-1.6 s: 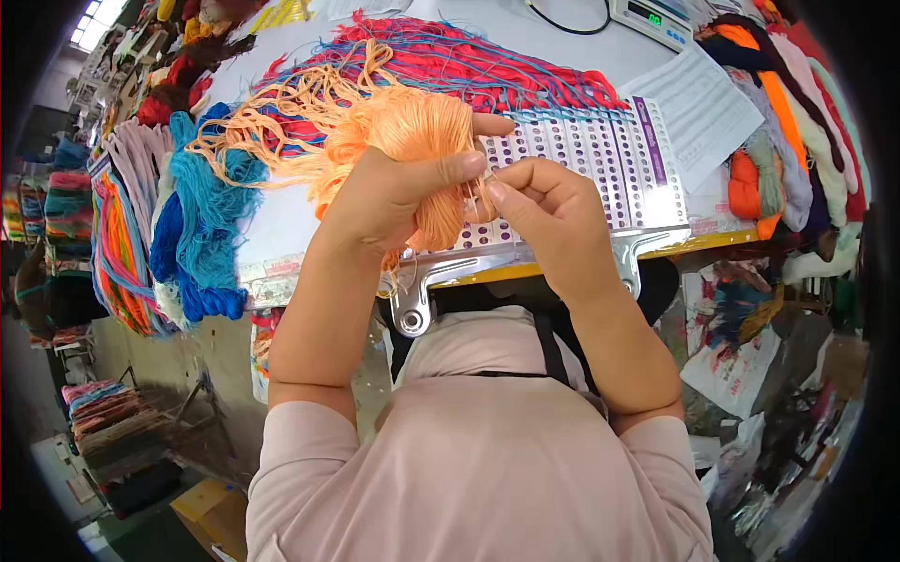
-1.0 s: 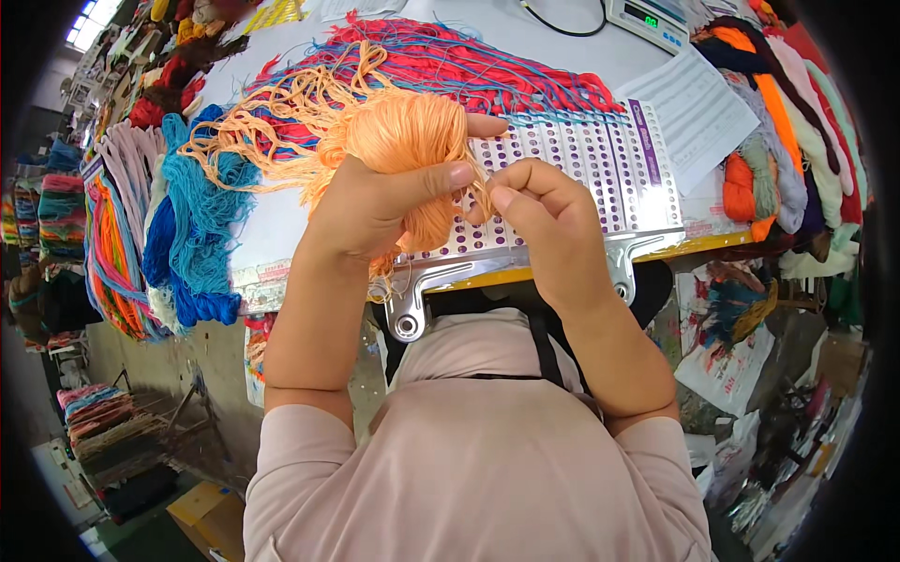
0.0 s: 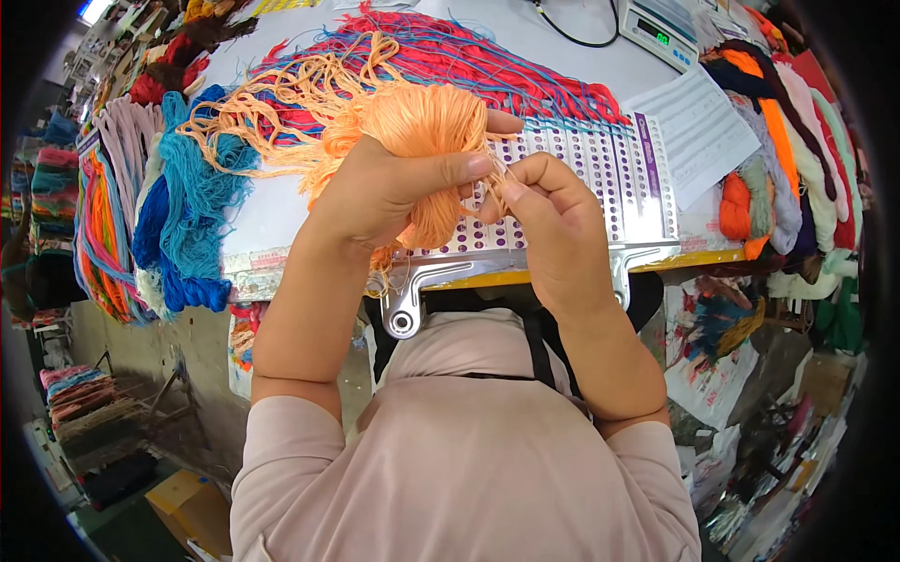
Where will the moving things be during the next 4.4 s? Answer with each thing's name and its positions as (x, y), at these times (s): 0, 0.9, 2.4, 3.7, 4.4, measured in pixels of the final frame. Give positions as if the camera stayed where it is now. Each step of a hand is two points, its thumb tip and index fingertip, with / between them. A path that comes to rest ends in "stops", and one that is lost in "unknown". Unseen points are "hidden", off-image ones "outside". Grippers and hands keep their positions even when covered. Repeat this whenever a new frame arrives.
peach thread skein: (426, 136) (367, 157) (429, 123) (461, 117) (458, 123)
left hand: (489, 162)/(497, 117) (352, 96)/(365, 72) (541, 139)/(542, 135) (513, 126)/(530, 96) (526, 155)/(529, 97)
right hand: (506, 186)/(500, 193) (716, 145)/(707, 124) (561, 140)/(558, 130) (532, 169)/(508, 163) (539, 195)/(509, 187)

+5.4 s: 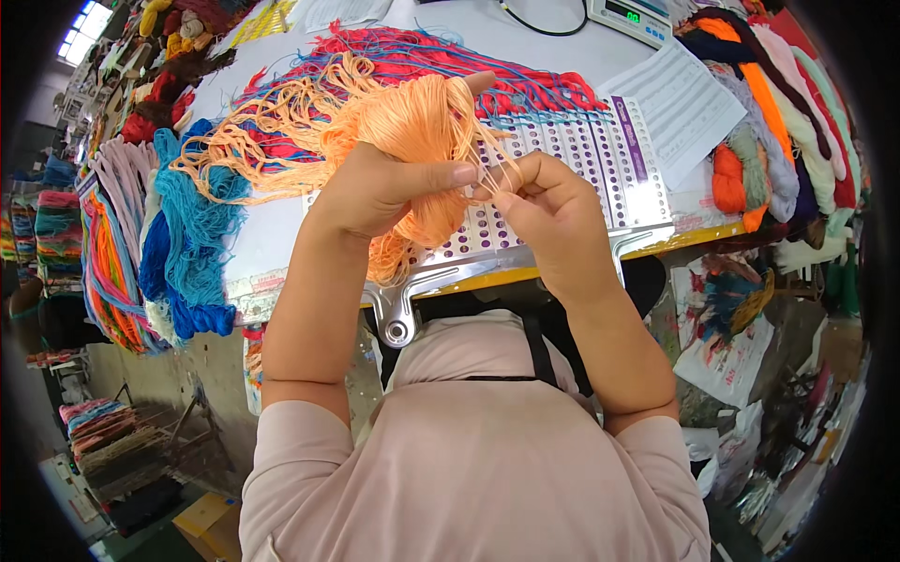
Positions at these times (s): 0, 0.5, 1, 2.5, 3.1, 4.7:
peach thread skein: (419, 133) (364, 169) (370, 165) (423, 128) (418, 125) (432, 122)
left hand: (482, 176)/(478, 83) (305, 151)/(341, 136) (360, 83)/(366, 75) (541, 142)/(539, 149) (527, 131)/(523, 125) (455, 100)/(494, 90)
right hand: (499, 201)/(500, 199) (633, 206)/(630, 209) (743, 118)/(735, 100) (554, 125)/(558, 125) (546, 141)/(551, 133) (504, 156)/(488, 148)

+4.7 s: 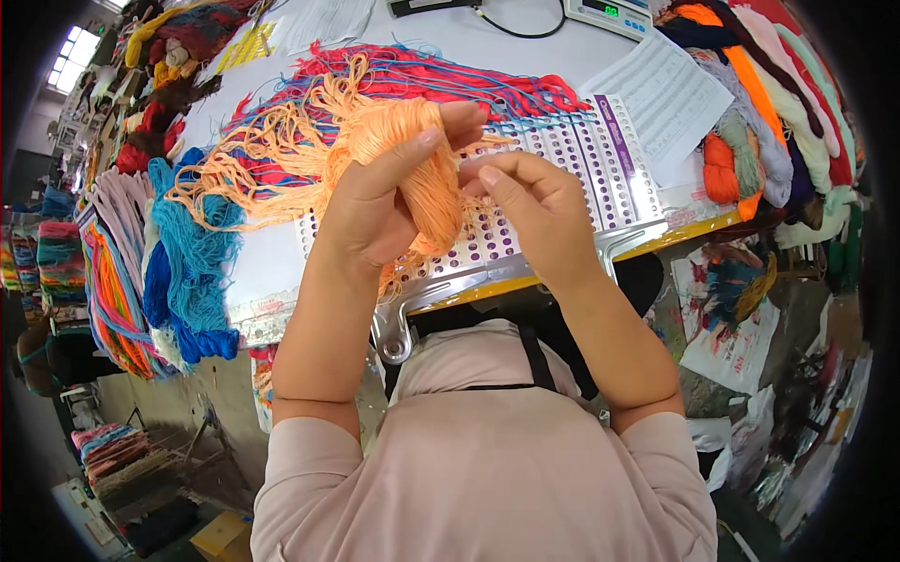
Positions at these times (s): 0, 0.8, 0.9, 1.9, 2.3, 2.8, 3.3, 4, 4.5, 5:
peach thread skein: (404, 148) (393, 153) (393, 153) (396, 150) (395, 149) (403, 142) (299, 189) (406, 149) (395, 143) (412, 142)
left hand: (422, 124)/(463, 108) (460, 173)/(446, 98) (458, 172)/(445, 97) (449, 156)/(459, 101) (459, 176)/(452, 97) (437, 178)/(460, 101) (174, 165)/(178, 166) (531, 144)/(529, 152) (459, 105)/(466, 110) (520, 129)/(517, 130)
right hand: (478, 175)/(462, 168) (483, 194)/(468, 198) (483, 193)/(468, 199) (475, 181)/(471, 183) (478, 184)/(480, 190) (508, 172)/(504, 174) (823, 193)/(820, 187) (541, 140)/(541, 142) (556, 142)/(552, 129) (549, 136)/(548, 128)

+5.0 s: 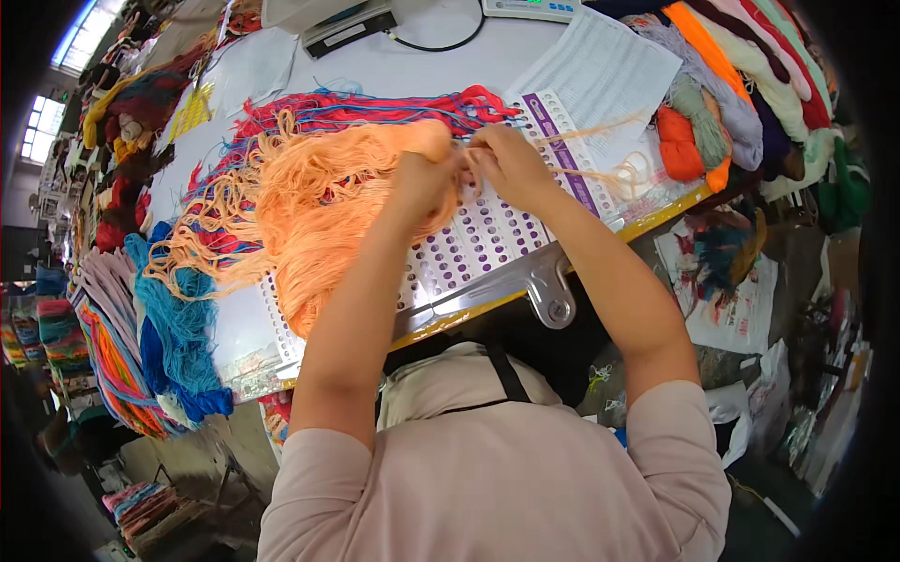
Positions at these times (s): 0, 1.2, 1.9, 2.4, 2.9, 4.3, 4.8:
peach thread skein: (345, 190) (316, 236) (317, 246) (313, 243) (286, 241) (358, 182) (297, 203)
left hand: (449, 152)/(449, 152) (349, 227)/(377, 186) (348, 222)/(388, 197) (285, 245)/(296, 236) (260, 158)/(272, 146) (458, 140)/(468, 131) (232, 139)/(235, 128)
right hand: (480, 153)/(478, 145) (401, 253)/(385, 257) (397, 262)/(379, 234) (572, 186)/(586, 195) (740, 82)/(730, 65) (501, 145)/(501, 139) (500, 151)/(493, 134)

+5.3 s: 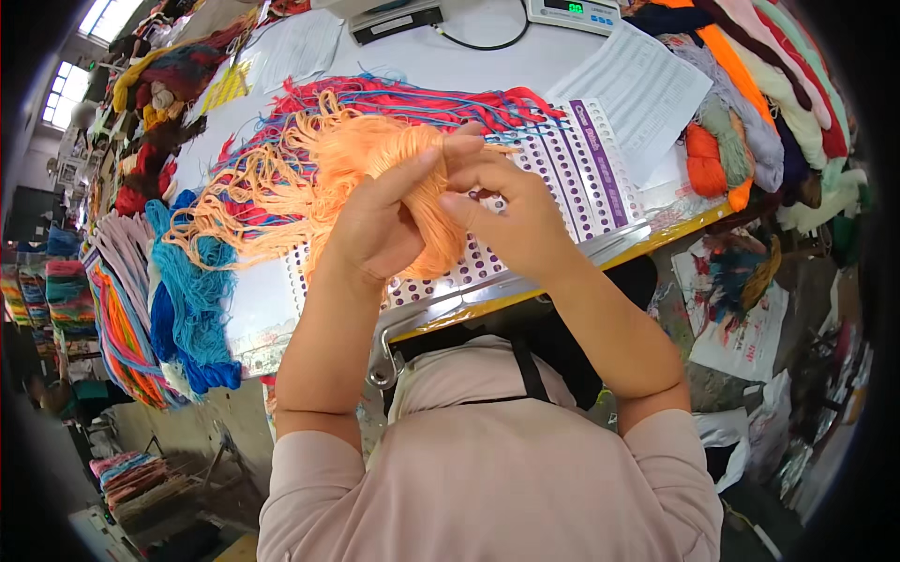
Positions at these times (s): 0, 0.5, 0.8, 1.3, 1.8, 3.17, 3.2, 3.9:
peach thread skein: (394, 171) (359, 188) (368, 195) (381, 206) (365, 202) (335, 167) (349, 166) (401, 161)
left hand: (420, 146)/(467, 135) (401, 184)/(430, 153) (430, 209)/(434, 148) (389, 176)/(445, 149) (412, 218)/(429, 152) (347, 132)/(356, 120) (407, 125)/(416, 118) (531, 148)/(531, 154)
right hand: (453, 197)/(451, 181) (457, 218)/(439, 231) (458, 232)/(443, 237) (444, 223)/(440, 207) (434, 234)/(439, 240) (715, 100)/(697, 85) (674, 104)/(658, 93) (544, 146)/(545, 145)

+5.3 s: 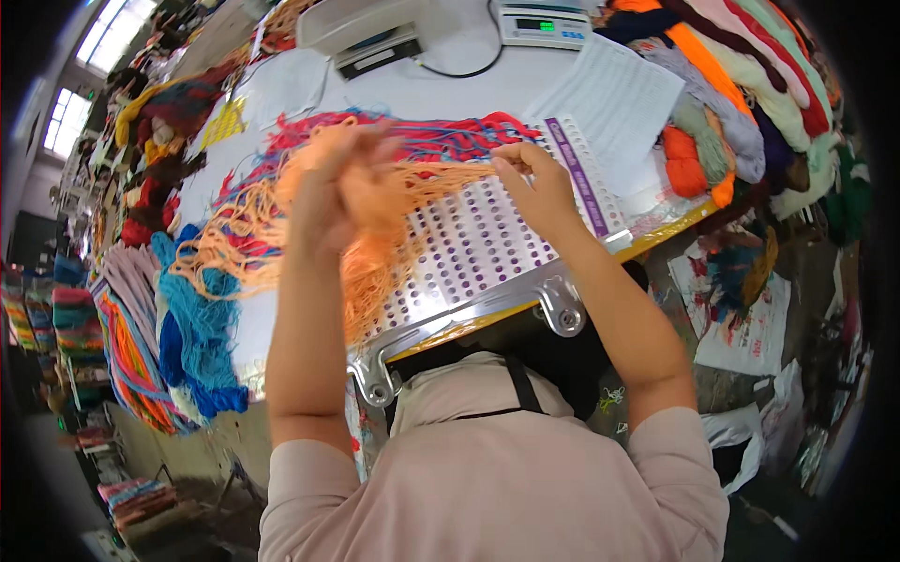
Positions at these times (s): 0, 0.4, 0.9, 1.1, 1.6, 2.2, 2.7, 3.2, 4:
peach thread skein: (363, 204) (375, 212) (368, 217) (369, 218) (370, 215) (370, 206) (337, 233) (347, 184) (406, 183)
left hand: (345, 135)/(371, 126) (389, 177)/(430, 162) (413, 228)/(424, 167) (414, 234)/(426, 171) (418, 230)/(432, 176) (432, 238)/(428, 153) (276, 223)/(296, 211) (403, 138)/(414, 131) (528, 160)/(529, 165)
right hand: (496, 169)/(496, 159) (447, 215)/(435, 221) (447, 242)/(431, 245) (449, 252)/(438, 250) (451, 246)/(442, 244) (447, 242)/(447, 241) (684, 184)/(684, 188) (665, 113)/(655, 103) (539, 162)/(537, 159)

